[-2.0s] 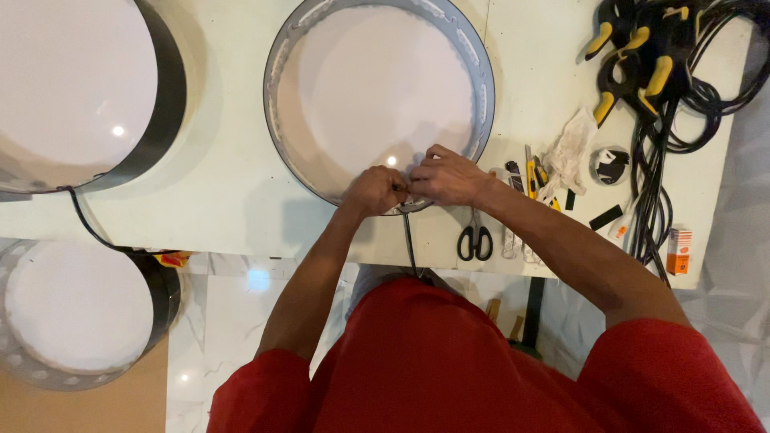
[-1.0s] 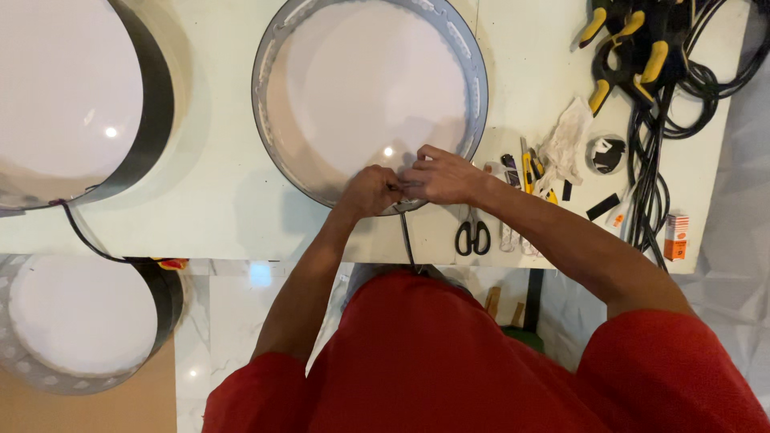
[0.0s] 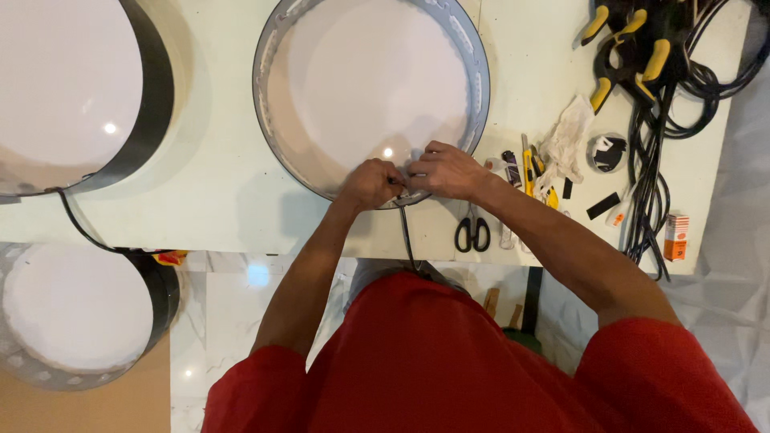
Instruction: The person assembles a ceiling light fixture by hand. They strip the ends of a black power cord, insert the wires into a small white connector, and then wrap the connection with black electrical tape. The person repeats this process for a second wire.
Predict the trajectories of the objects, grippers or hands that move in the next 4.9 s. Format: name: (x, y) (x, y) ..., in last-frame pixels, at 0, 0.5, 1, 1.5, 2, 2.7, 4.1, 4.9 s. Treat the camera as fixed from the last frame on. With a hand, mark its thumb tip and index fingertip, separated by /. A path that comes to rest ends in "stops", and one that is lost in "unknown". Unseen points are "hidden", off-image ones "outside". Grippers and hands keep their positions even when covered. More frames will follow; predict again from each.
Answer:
right hand: (408, 178)/(419, 181) (420, 168)/(417, 169) (409, 183)/(415, 180) (413, 173)/(422, 177) (410, 177)/(417, 181) (421, 175)/(424, 176) (417, 188)/(416, 185) (416, 186)/(418, 185)

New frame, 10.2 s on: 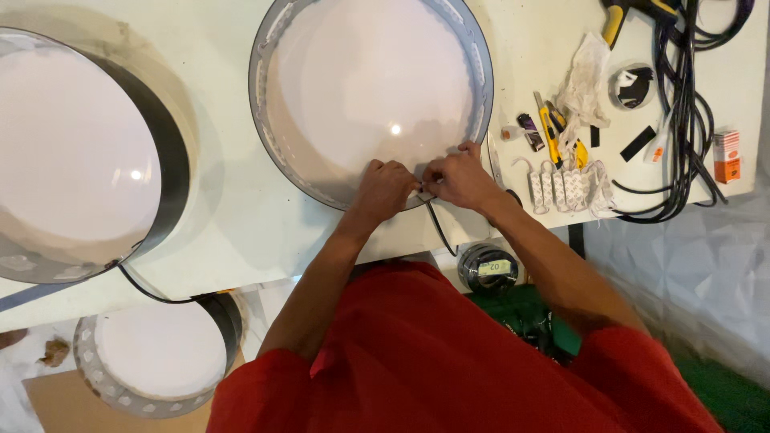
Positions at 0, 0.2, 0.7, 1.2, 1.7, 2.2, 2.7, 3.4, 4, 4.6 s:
left hand: (416, 184)/(411, 185) (416, 185)/(410, 187) (415, 185)/(414, 182) (417, 183)/(413, 183) (417, 184)/(411, 183) (420, 183)/(411, 183) (410, 180)/(415, 159) (408, 179)/(415, 157) (410, 177)/(416, 155) (409, 177)/(413, 164)

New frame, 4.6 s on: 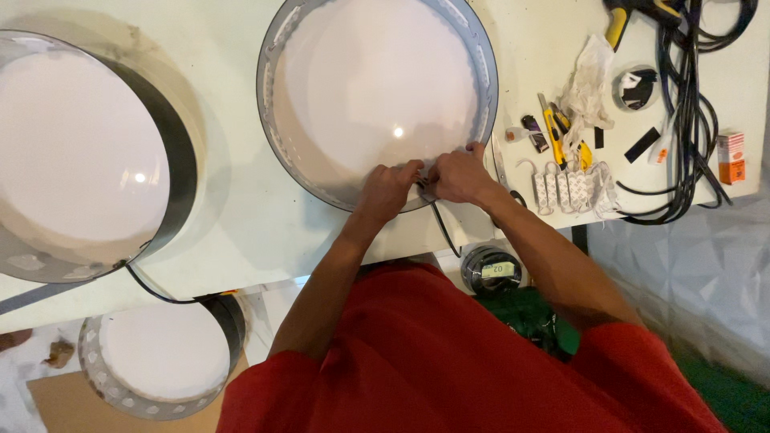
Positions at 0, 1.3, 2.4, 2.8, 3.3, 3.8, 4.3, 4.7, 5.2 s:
short black power cord: (439, 218) (436, 217) (438, 217) (439, 217) (435, 216) (438, 217) (435, 207) (433, 197) (439, 214)
small dark purple glue tube: (534, 133) (534, 133) (535, 130) (554, 131) (485, 192) (478, 210) (455, 214) (449, 207) (489, 161)
left hand: (413, 180)/(418, 167) (410, 181)/(409, 183) (409, 183)/(410, 183) (411, 181)/(414, 175) (421, 171)/(421, 167) (422, 168)/(419, 164) (423, 173)/(419, 160) (421, 167)/(420, 158) (425, 178)/(428, 165)
right hand: (432, 188)/(433, 194) (427, 182)/(422, 167) (529, 141)/(531, 133) (542, 144)/(560, 124) (476, 192)/(471, 178) (461, 201)/(459, 194) (441, 213)/(438, 212) (435, 208)/(436, 205) (478, 166)/(474, 157)

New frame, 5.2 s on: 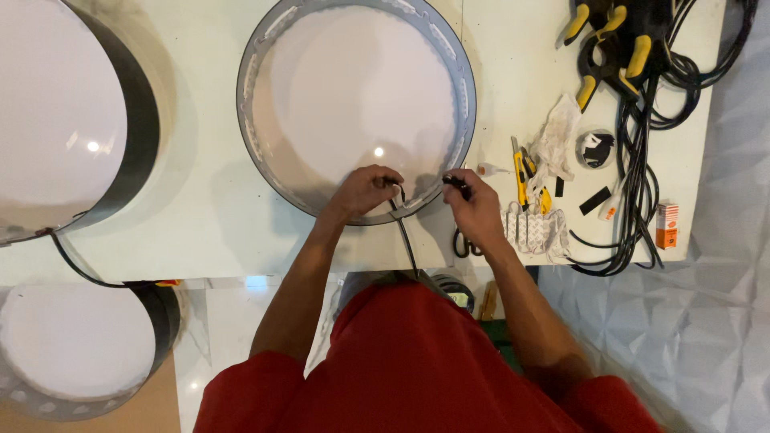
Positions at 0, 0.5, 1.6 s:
small dark purple glue tube: (458, 185) (412, 166) (396, 194)
left hand: (396, 193)/(401, 180) (393, 185)/(392, 182) (387, 194)/(385, 192)
right hand: (447, 189)/(445, 179) (396, 171)/(405, 173) (387, 188)/(402, 197)

